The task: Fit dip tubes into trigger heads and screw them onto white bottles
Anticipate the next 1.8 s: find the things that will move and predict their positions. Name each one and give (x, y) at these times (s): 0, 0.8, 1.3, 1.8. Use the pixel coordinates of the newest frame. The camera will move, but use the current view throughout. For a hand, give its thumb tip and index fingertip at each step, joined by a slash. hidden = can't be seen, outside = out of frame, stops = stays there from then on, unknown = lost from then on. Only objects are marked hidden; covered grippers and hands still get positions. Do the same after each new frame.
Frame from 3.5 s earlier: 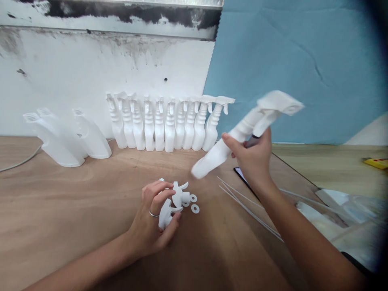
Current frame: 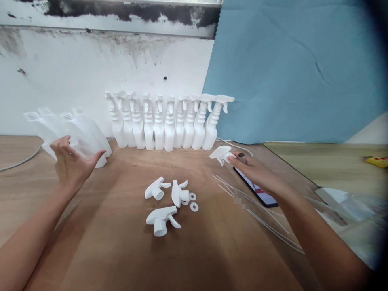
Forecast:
white trigger spray head: (221, 154) (203, 205) (180, 207) (179, 207)
clear-handled screwdriver: (242, 158) (222, 221) (214, 234) (230, 235)
left hand: (106, 150)/(74, 133) (193, 237)/(195, 221) (179, 213)/(177, 191) (178, 207)/(180, 208)
right hand: (224, 156)/(223, 157) (209, 194)/(207, 219) (213, 198)/(200, 231) (216, 224)/(206, 225)

